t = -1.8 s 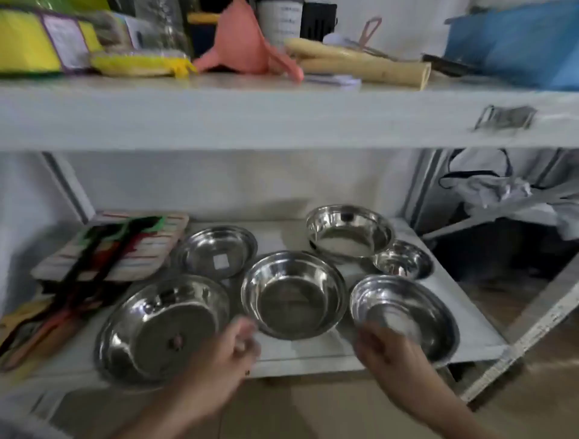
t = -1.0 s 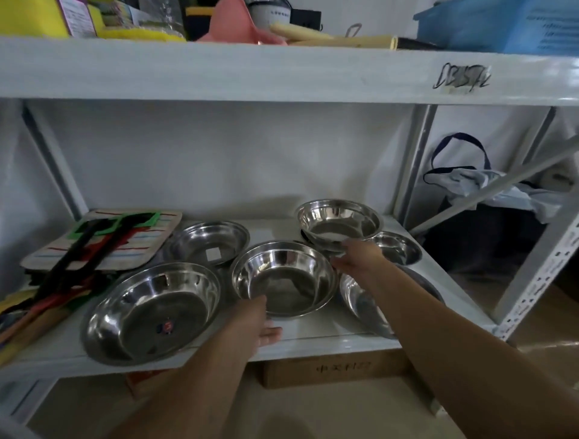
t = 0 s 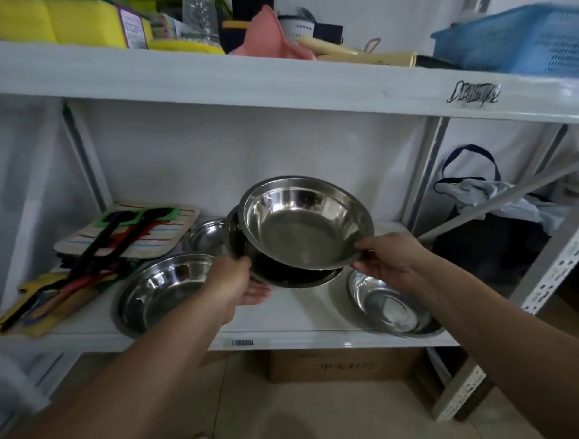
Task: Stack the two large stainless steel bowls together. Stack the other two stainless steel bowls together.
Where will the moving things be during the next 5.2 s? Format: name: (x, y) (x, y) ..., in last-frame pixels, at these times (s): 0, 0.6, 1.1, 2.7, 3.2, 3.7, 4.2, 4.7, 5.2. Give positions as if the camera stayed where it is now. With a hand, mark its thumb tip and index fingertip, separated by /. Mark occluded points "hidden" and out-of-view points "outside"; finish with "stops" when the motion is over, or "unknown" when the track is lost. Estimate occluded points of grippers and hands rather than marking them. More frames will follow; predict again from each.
large steel bowl: (276, 267) (220, 265) hidden hidden hidden hidden hidden hidden hidden
large steel bowl: (305, 223) (241, 232) (180, 285) (175, 291) stops
medium steel bowl with white label: (206, 237) (206, 237) (206, 237) hidden (299, 247) (321, 258) (320, 290) hidden hidden
medium steel bowl: (394, 303) (394, 303) (394, 303) (394, 303) (398, 299) (456, 226) (334, 271) (302, 288) (298, 279)
left hand: (245, 263)/(257, 275) (167, 241)/(186, 245) (122, 291)/(120, 311) unknown
right hand: (355, 248)/(351, 251) (292, 256)/(292, 255) (230, 284)/(237, 293) (336, 305)/(331, 306) (384, 322)/(377, 325) (458, 283)/(448, 286) (389, 290)/(394, 304) (345, 307)/(346, 313) (335, 294)/(331, 299)

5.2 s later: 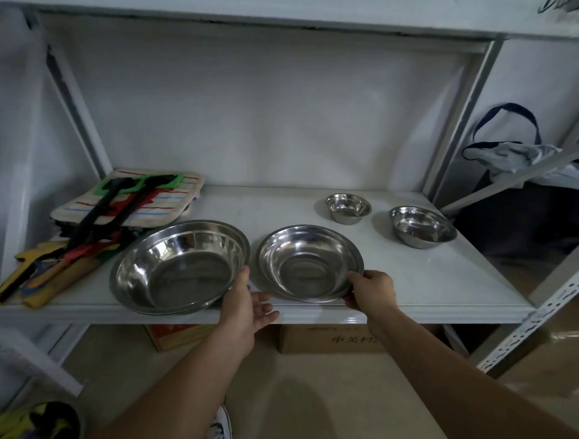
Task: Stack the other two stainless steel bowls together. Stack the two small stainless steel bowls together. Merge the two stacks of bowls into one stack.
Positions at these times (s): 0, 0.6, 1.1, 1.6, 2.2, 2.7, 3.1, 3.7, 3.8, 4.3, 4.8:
large steel bowl: (180, 267) (172, 261) stops
medium steel bowl: (310, 263) (306, 265) (299, 278) (299, 278) (299, 278) (299, 278) (299, 278) (299, 278) (299, 278) (299, 278) (299, 269)
small steel bowl with red sticker: (422, 226) (422, 226) (422, 226) (420, 234) (399, 267) (396, 271) stops
smallest steel bowl: (347, 207) (347, 207) (347, 207) (346, 218) (339, 197) (399, 216) (469, 267) (463, 273) stops
left hand: (249, 267)/(259, 285) (211, 276)/(231, 289) (343, 249)/(349, 257) (332, 220)/(327, 225) (321, 202)/(317, 205) (381, 214)/(377, 217) (449, 264)/(449, 266) (451, 250)/(453, 257) (435, 236)/(434, 241) (258, 294)/(260, 303) (252, 279)/(259, 287)
right hand: (353, 280)/(348, 285) (346, 291)/(340, 289) (402, 262)/(403, 269) (433, 253)/(429, 253) (423, 298)/(415, 296) (439, 295)/(425, 301) (475, 318)/(466, 309) (484, 322)/(473, 310) (480, 318)/(469, 306) (390, 299)/(382, 302) (340, 289)/(341, 292)

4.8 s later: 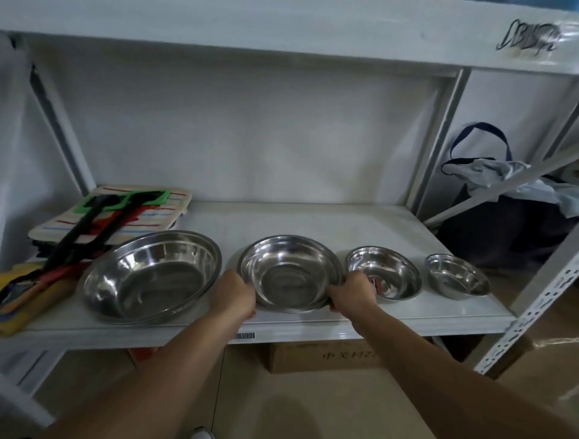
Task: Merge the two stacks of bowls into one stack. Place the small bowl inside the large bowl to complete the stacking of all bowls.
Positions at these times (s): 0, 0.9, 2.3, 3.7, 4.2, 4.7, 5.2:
large steel bowl: (151, 276) (151, 276) (289, 271) stops
medium steel bowl: (290, 272) (162, 268) (289, 269) stops
small steel bowl with red sticker: (384, 273) (384, 273) (384, 273) (390, 274) (336, 229) (291, 270) (287, 270)
smallest steel bowl: (457, 276) (457, 276) (457, 276) (453, 277) (446, 232) (356, 227) (287, 265)
left hand: (243, 282)/(250, 290) (104, 287)/(95, 292) (226, 273)/(232, 272) (368, 291)/(372, 295) (305, 241)/(310, 245) (257, 276)/(260, 276) (229, 270)/(236, 276)
right hand: (330, 291)/(331, 295) (197, 269)/(208, 277) (348, 279)/(344, 279) (469, 299)/(461, 295) (462, 268)/(448, 257) (380, 254)/(369, 252) (318, 274)/(312, 278)

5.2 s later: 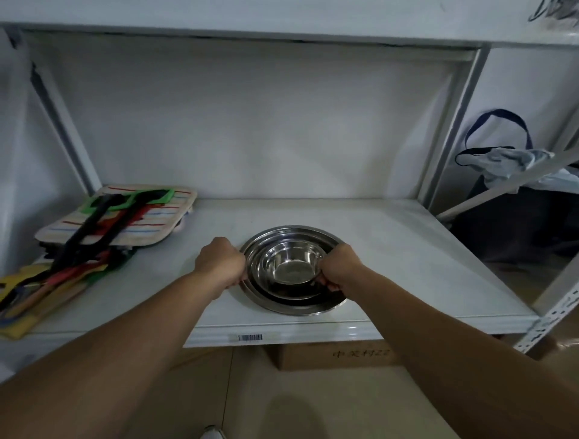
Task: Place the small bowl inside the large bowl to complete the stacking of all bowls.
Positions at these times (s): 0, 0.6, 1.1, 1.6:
left hand: (234, 270)/(242, 276) (257, 253)/(236, 245) (270, 270)/(250, 259) (270, 270)/(250, 263)
right hand: (327, 273)/(321, 277) (335, 248)/(353, 239) (320, 264)/(340, 258) (320, 265)/(336, 260)

